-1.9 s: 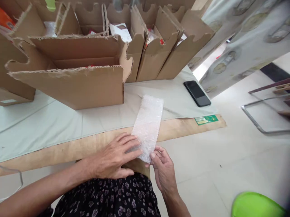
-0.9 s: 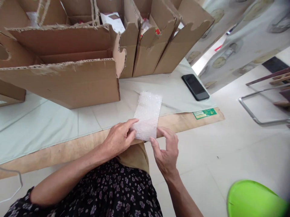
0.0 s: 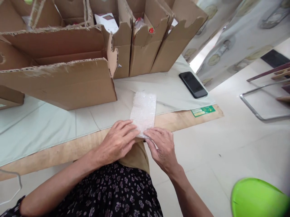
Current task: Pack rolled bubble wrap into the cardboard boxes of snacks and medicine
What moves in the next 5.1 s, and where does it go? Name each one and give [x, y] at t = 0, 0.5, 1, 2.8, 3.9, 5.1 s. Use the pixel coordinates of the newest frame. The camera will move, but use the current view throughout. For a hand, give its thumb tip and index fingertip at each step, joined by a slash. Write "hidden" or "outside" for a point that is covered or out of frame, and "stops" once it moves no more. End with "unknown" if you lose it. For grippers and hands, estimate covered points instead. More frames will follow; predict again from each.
bubble wrap strip: [143, 116] [142, 117] [140, 120] outside [83, 107] [83, 107]
cardboard box of red snack bags: [63, 66] [63, 66] [63, 66] [63, 66] [63, 66] [60, 82]
left hand: [133, 138]/[140, 133] [131, 124]/[136, 119] [131, 124]/[136, 121] [100, 128]/[106, 119] [79, 125]/[74, 113] [51, 118]/[30, 100]
right hand: [148, 138]/[143, 134] [145, 137]/[142, 129] [149, 129]/[147, 121] [91, 20]/[100, 22] [105, 22]/[107, 28] [104, 103]/[114, 102]

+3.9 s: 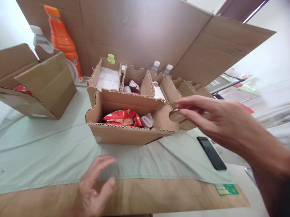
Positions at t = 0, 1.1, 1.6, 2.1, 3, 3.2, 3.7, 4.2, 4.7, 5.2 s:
cardboard box of red snack bags: [129, 119] [136, 145] [95, 157] [92, 154] [55, 117] [52, 114] [64, 92] [68, 86] [63, 78] [63, 78]
cardboard box of red and pink snack packets: [39, 83] [39, 83] [39, 83] [39, 83] [39, 83] [39, 83] [39, 83] [39, 83] [39, 83] [45, 82]
left hand: [110, 174]/[114, 160] [102, 169]/[92, 144] [59, 161]/[52, 143] [60, 165]/[50, 142] unknown
right hand: [177, 111]/[172, 110] [154, 168]/[156, 164] [123, 200]/[128, 177] [123, 168]/[122, 160] [86, 159]/[92, 129] [84, 156]/[93, 129] [84, 135]/[90, 115] [87, 136]/[88, 118] [75, 133]/[66, 122] [14, 93]/[19, 93]

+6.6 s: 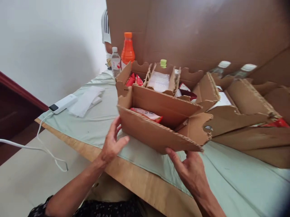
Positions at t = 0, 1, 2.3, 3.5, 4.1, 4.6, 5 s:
cardboard box of red and pink snack packets: [159, 122] [164, 121] [158, 123] [154, 115] [151, 117] stops
bubble wrap strip: hidden hidden [166, 178] [157, 161] [158, 168] [162, 171] [158, 172]
left hand: [126, 137]/[119, 117] [82, 110]/[82, 105] unknown
right hand: [166, 148]/[171, 139] [165, 150]/[169, 149] outside [167, 148]/[170, 129] [168, 177]/[162, 166] [213, 197]/[206, 184] [200, 190]/[200, 188]

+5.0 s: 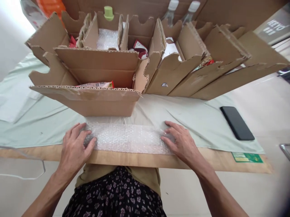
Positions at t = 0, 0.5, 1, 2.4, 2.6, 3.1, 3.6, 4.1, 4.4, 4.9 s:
bubble wrap strip: [128, 137] [143, 157] [173, 170] [155, 133] [154, 131] [153, 131] [158, 138] [158, 139] [158, 135] [159, 142]
left hand: [94, 137]/[92, 134] [96, 141]/[93, 135] [157, 124]/[164, 121] [143, 148]/[146, 135] [143, 146]/[146, 133] [147, 152]/[148, 140] [145, 152]/[149, 146] [147, 160]/[153, 151] [146, 141]/[149, 135] [148, 140]/[151, 135]
right hand: [163, 135]/[163, 134] [184, 163]/[182, 155] [189, 185]/[189, 169] [165, 154]/[171, 139] [165, 152]/[171, 139] [165, 161]/[156, 154] [172, 161]/[171, 154] [164, 161]/[158, 154] [164, 160]/[162, 150] [166, 157]/[166, 146]

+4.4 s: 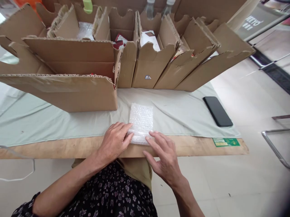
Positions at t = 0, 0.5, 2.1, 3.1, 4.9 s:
cardboard box of red and pink snack packets: [66, 75] [66, 75] [72, 73] [70, 71] [107, 105]
bubble wrap strip: [141, 124] [142, 130] [90, 49] [95, 73] [95, 73]
left hand: [130, 131]/[133, 125] [132, 130]/[136, 125] [50, 95]/[47, 76] [48, 104]/outside [81, 133]/[75, 122]
right hand: [147, 147]/[145, 138] [149, 144]/[148, 133] [98, 46]/[98, 47] [128, 64]/[126, 62] [129, 129]/[133, 126]

